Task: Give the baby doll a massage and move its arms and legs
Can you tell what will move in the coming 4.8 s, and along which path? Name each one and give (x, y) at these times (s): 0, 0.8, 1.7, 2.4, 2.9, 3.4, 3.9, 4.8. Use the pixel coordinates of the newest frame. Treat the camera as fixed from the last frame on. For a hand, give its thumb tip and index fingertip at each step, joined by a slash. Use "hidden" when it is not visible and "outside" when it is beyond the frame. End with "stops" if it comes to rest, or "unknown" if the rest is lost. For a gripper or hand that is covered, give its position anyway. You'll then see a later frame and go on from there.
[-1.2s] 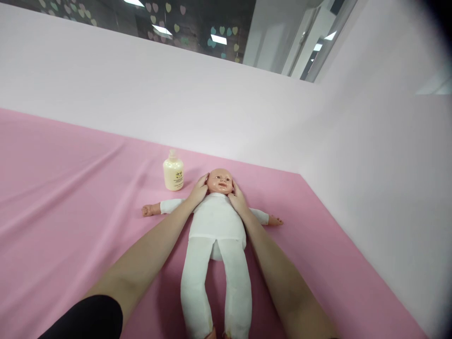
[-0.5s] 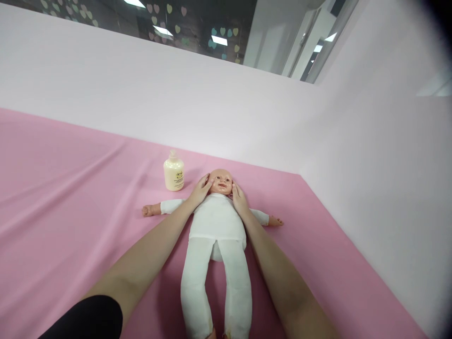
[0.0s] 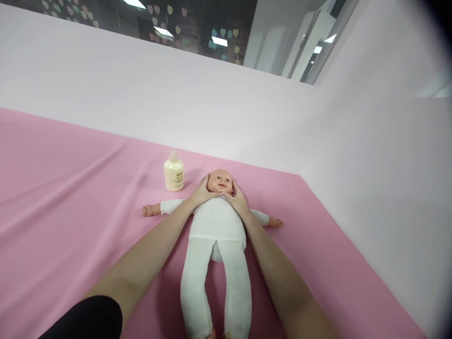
left hand: (222, 193)/(210, 172) (212, 192)/(209, 173) (209, 186)/(210, 173) (213, 192)/(224, 180) (181, 157)/(182, 145) (244, 224)/(249, 215) (223, 218)/(222, 201) (218, 236)/(224, 238)
right hand: (222, 192)/(230, 179) (223, 193)/(229, 178) (229, 194)/(231, 178) (226, 198)/(234, 181) (238, 217)/(236, 205) (194, 255)/(189, 247) (225, 262)/(228, 235) (213, 217)/(207, 207)

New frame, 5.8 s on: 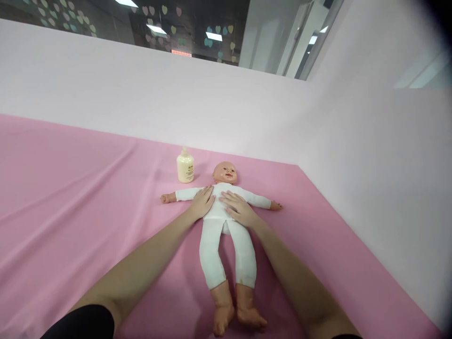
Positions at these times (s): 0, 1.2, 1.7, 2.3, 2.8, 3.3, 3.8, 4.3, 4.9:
left hand: (214, 196)/(214, 187) (222, 202)/(226, 190) (215, 194)/(220, 186) (220, 200)/(219, 187) (228, 207)/(232, 197) (249, 267)/(253, 232) (229, 199)/(236, 194) (222, 198)/(225, 189) (219, 197)/(223, 190)
right hand: (225, 208)/(218, 198) (223, 208)/(232, 195) (203, 231)/(208, 210) (204, 236)/(194, 222) (235, 197)/(233, 188) (237, 196)/(237, 187) (217, 214)/(210, 207) (225, 201)/(227, 189) (212, 215)/(218, 199)

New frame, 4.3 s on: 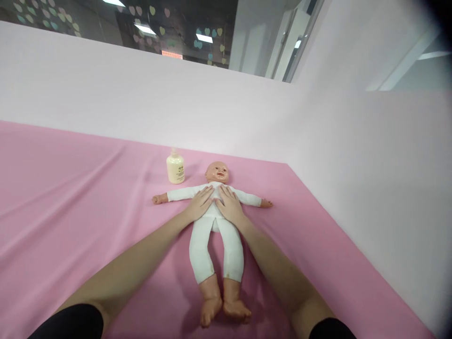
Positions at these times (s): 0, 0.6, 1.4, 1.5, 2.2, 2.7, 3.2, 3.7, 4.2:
left hand: (212, 197)/(215, 189) (210, 197)/(214, 189) (211, 197)/(214, 189) (211, 197)/(214, 189) (215, 203)/(220, 192) (214, 202)/(220, 193) (214, 212)/(220, 217) (216, 207)/(226, 207) (213, 198)/(218, 191)
right hand: (216, 200)/(218, 188) (203, 215)/(209, 199) (214, 207)/(225, 195) (211, 211)/(222, 197) (221, 203)/(231, 192) (211, 209)/(216, 195) (213, 201)/(206, 195) (221, 197)/(223, 187) (209, 211)/(212, 197)

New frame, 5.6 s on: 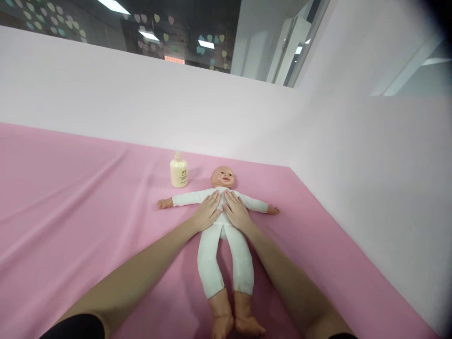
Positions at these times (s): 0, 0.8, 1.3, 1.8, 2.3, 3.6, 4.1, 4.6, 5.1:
left hand: (222, 210)/(223, 195) (224, 214)/(232, 214) (220, 207)/(224, 196) (222, 214)/(229, 207) (222, 213)/(229, 211) (223, 215)/(222, 223) (223, 212)/(229, 214) (222, 212)/(229, 211) (222, 210)/(228, 208)
right hand: (224, 204)/(225, 192) (228, 202)/(231, 192) (216, 212)/(219, 198) (225, 208)/(214, 209) (224, 202)/(221, 193) (221, 210)/(212, 202) (224, 201)/(221, 192) (227, 204)/(232, 193) (223, 206)/(231, 195)

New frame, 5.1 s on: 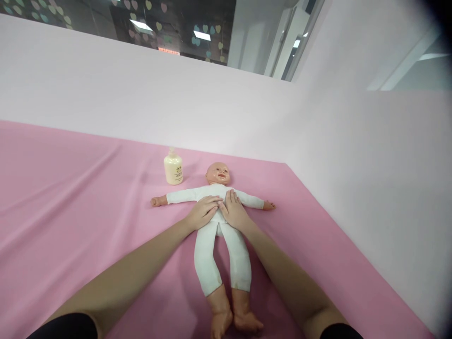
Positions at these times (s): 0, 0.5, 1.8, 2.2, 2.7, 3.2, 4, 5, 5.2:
left hand: (217, 207)/(224, 205) (216, 206)/(222, 194) (215, 203)/(218, 192) (219, 211)/(226, 205) (215, 203)/(219, 192) (216, 205)/(219, 193) (216, 205)/(221, 196) (211, 203)/(213, 191) (212, 204)/(216, 193)
right hand: (219, 203)/(227, 192) (213, 208)/(220, 193) (208, 211)/(213, 190) (220, 199)/(214, 192) (218, 204)/(225, 192) (210, 211)/(213, 191) (220, 200)/(222, 189) (216, 203)/(210, 192) (217, 200)/(214, 189)

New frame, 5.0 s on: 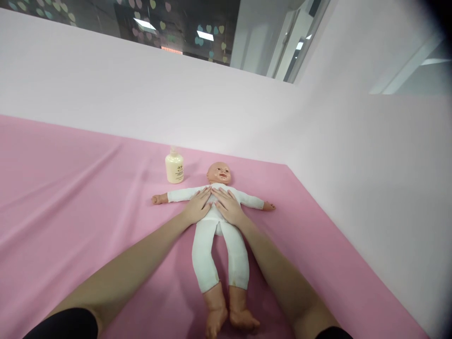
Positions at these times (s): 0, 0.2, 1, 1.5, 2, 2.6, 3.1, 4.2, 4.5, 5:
left hand: (211, 202)/(214, 190) (212, 203)/(216, 193) (213, 202)/(219, 192) (217, 210)/(222, 212) (216, 207)/(222, 209) (210, 199)/(214, 190) (206, 197)/(205, 188) (195, 194)/(193, 190) stops
right hand: (216, 202)/(211, 191) (218, 200)/(215, 189) (207, 212)/(213, 195) (216, 202)/(210, 194) (219, 199)/(213, 191) (229, 196)/(230, 187) (234, 195)/(236, 190) (200, 227)/(196, 214) (179, 280)/(174, 258) (218, 206)/(217, 194)

